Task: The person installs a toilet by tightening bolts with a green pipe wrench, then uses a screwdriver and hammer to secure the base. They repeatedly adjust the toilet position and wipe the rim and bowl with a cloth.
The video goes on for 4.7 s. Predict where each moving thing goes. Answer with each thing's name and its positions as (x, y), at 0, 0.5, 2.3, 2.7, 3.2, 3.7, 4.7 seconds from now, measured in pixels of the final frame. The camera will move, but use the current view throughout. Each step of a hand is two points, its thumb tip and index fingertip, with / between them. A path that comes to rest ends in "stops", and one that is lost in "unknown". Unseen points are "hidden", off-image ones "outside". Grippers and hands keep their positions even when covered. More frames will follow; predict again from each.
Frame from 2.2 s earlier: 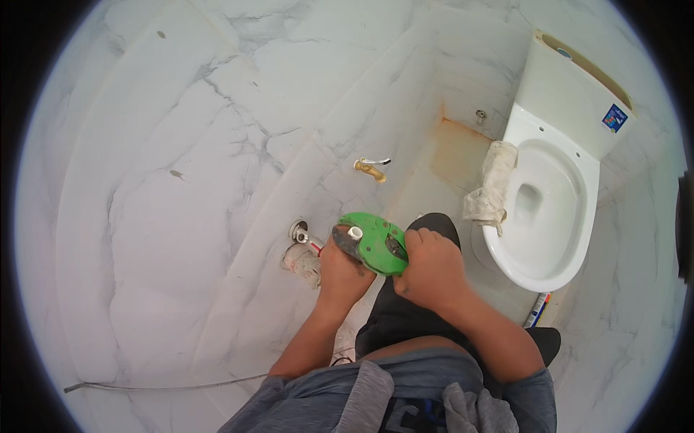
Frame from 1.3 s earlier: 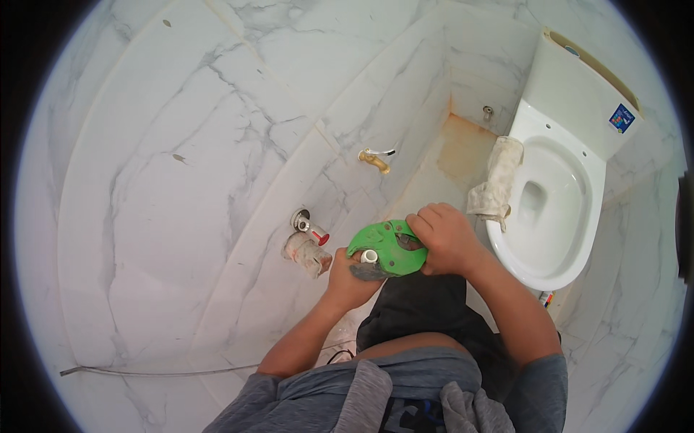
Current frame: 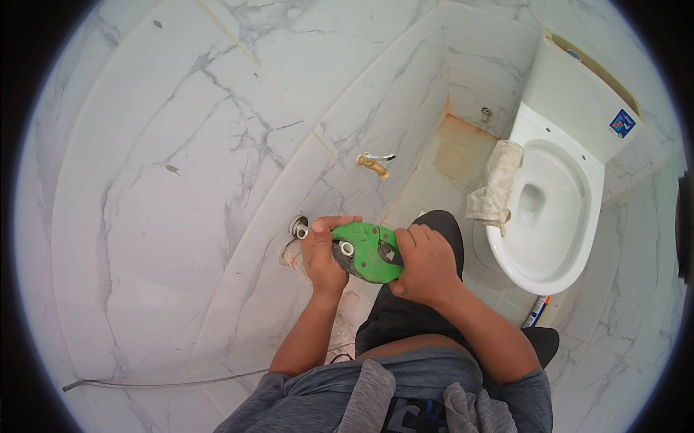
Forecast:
green pipe cutter: (373, 252) (375, 251) (390, 261) (383, 270) (372, 294) (374, 294) (380, 278)
short white plastic pipe: (347, 249) (348, 249) hidden hidden (348, 292) (350, 294) hidden
left hand: (314, 223)/(349, 221) (321, 227)/(346, 222) (363, 274)/(369, 259) (358, 279)/(359, 264) (325, 273)/(351, 270) (333, 269)/(349, 271) (335, 311)/(337, 314)
right hand: (398, 270)/(400, 239) (406, 269)/(395, 225) (419, 274)/(419, 249) (407, 281)/(409, 262) (399, 305)/(396, 279) (399, 304)/(396, 281) (396, 284)/(394, 254)

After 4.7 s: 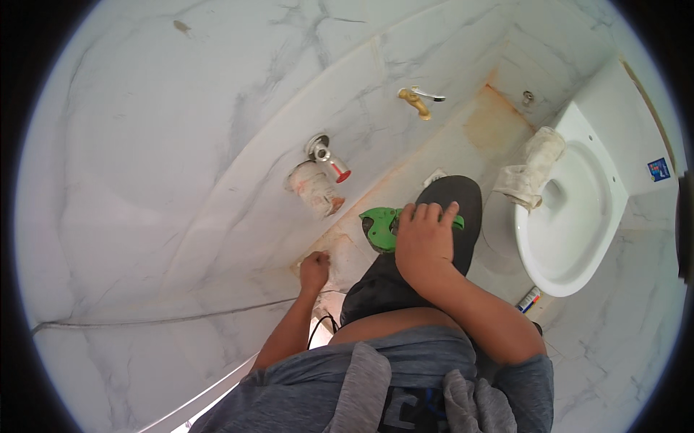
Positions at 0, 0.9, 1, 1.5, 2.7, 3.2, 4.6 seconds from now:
green pipe cutter: (390, 228) (457, 362) (454, 362) hidden hidden hidden hidden
dirty off-white cloth: (531, 170) (531, 170) (531, 170) (531, 170) (525, 167) (589, 193) (610, 207)
left hand: (324, 253)/(325, 256) (329, 229)/(322, 232) (326, 229)/(319, 232) (333, 223)/(331, 218) (516, 87)/(512, 88) (512, 100)/(509, 101) (508, 148)/(506, 147)
right hand: (407, 239)/(413, 205) (451, 360)/(450, 369) (447, 359)/(446, 370) (435, 359)/(442, 357) (513, 194)/(534, 157) (608, 201)/(611, 184) (619, 222)/(623, 212)

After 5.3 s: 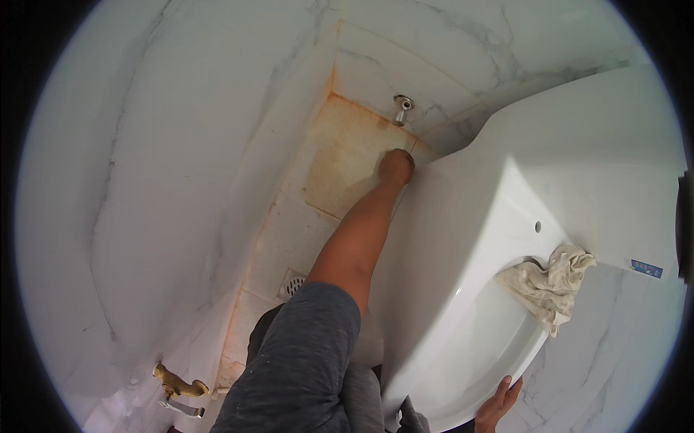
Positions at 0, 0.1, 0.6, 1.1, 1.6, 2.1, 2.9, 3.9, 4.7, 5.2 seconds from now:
left hand: (411, 162)/(410, 162) (409, 163)/(408, 163) (408, 162)/(409, 162) (407, 166)/(408, 166) (409, 169)/(410, 168) (409, 167)/(407, 167) (409, 172)/(402, 168) (398, 191)/(396, 191) (398, 188)/(399, 187) (402, 194)/(395, 187)

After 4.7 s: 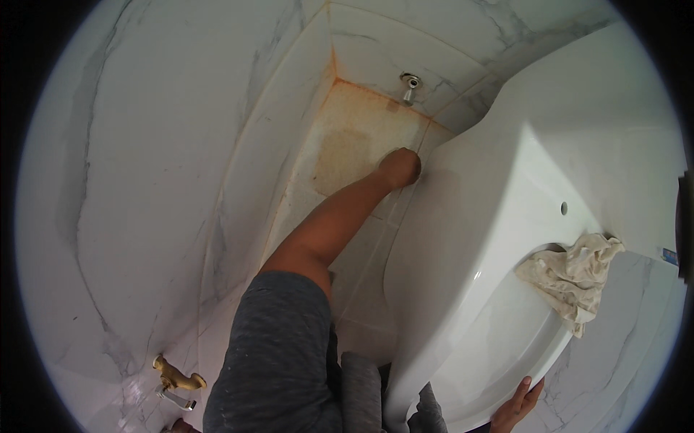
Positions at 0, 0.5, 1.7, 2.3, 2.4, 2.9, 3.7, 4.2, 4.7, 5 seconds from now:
left hand: (414, 173)/(414, 172) (417, 179)/(410, 172) (415, 196)/(405, 189) (410, 179)/(406, 178) (410, 178)/(408, 177) (428, 140)/(427, 139) (436, 143)/(440, 145) (435, 141)/(434, 143) stops

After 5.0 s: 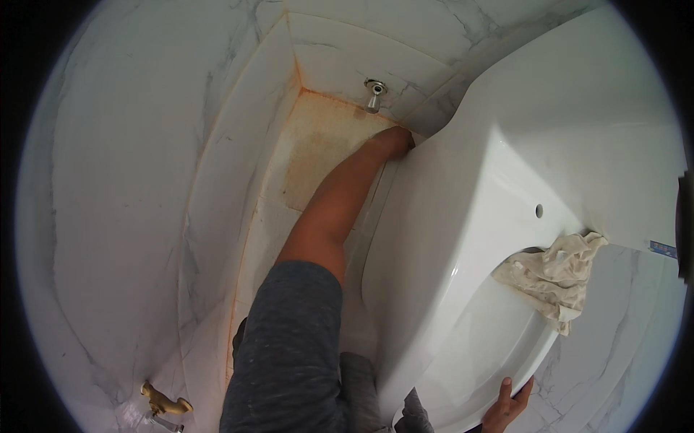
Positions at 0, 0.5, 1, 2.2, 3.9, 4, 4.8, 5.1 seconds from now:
left hand: (402, 147)/(404, 151) (402, 146)/(407, 147) (404, 145)/(408, 147) (378, 156)/(377, 151) (361, 265)/(363, 263) (361, 265)/(363, 263) (362, 259)/(365, 256) (364, 260)/(366, 256)
right hand: (508, 378)/(525, 366) (513, 384)/(534, 374) outside/(419, 411) outside/(424, 411) outside/(424, 418) outside/(423, 418) (426, 430)/(427, 411) outside/(449, 415)

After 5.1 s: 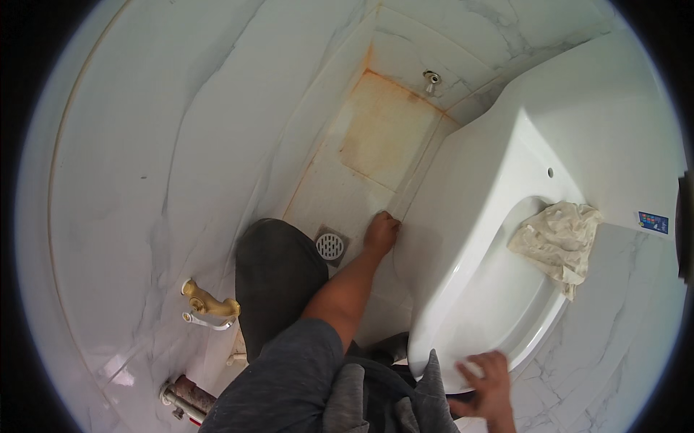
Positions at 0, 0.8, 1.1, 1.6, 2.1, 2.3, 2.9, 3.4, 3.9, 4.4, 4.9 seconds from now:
left hand: (396, 228)/(398, 224) (396, 228)/(399, 226) (398, 226)/(400, 224) (396, 224)/(396, 225) (397, 225)/(396, 223) (397, 226)/(398, 222) (397, 211)/(392, 212) (413, 186)/(408, 186) (413, 194)/(408, 194) (410, 191)/(407, 193) (378, 160)/(383, 166)
right hand: (451, 396)/(463, 368) (532, 318)/(536, 315) (531, 319)/(537, 315) (533, 318)/(538, 316) (533, 317)/(538, 314) (532, 319)/(538, 316) (532, 319)/(537, 317) (532, 321)/(537, 320) (533, 321)/(538, 319) (532, 320)/(538, 318) (526, 313)/(537, 312)

